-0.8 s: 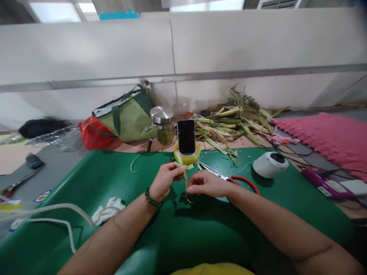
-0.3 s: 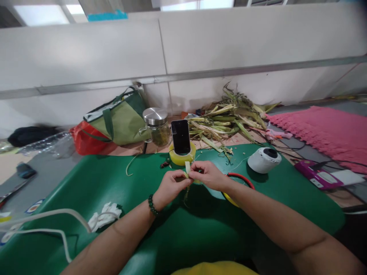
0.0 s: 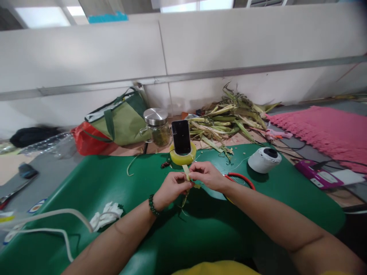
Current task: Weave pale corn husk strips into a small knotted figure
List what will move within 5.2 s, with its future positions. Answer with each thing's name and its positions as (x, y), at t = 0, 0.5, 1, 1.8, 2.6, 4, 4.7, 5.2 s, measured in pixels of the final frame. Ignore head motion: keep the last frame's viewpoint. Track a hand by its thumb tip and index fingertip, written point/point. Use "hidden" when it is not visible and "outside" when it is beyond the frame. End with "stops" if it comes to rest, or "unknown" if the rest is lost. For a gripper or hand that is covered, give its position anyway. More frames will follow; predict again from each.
left hand: (196, 184)/(191, 187) (199, 180)/(196, 183) (199, 182)/(196, 180) (202, 186)/(197, 183) (191, 176)/(187, 174) (190, 173)/(188, 176) (191, 177)/(189, 183) (190, 178)/(188, 185)
right hand: (188, 174)/(191, 177) (188, 170)/(196, 174) (190, 164)/(198, 169) (190, 163)/(197, 168) (188, 168)/(196, 173) (186, 175)/(189, 174) (188, 184)/(194, 179) (192, 182)/(197, 179)

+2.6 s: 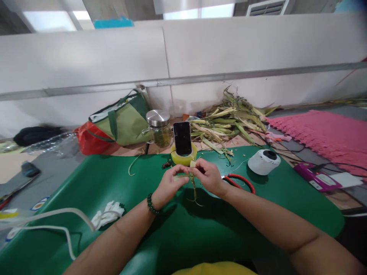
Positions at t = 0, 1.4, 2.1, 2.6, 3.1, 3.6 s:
pale knotted corn husk figure: (192, 173) (190, 174) (195, 180) (195, 180) (195, 179) (186, 173)
left hand: (192, 176)/(189, 174) (191, 173)/(190, 176) (192, 177)/(190, 183) (191, 178)/(190, 185) (190, 178)/(189, 186) (186, 176)/(193, 178)
right hand: (189, 168)/(197, 173) (187, 174)/(190, 174) (190, 183)/(195, 179) (193, 182)/(198, 179) (195, 181)/(199, 178) (189, 174)/(189, 171)

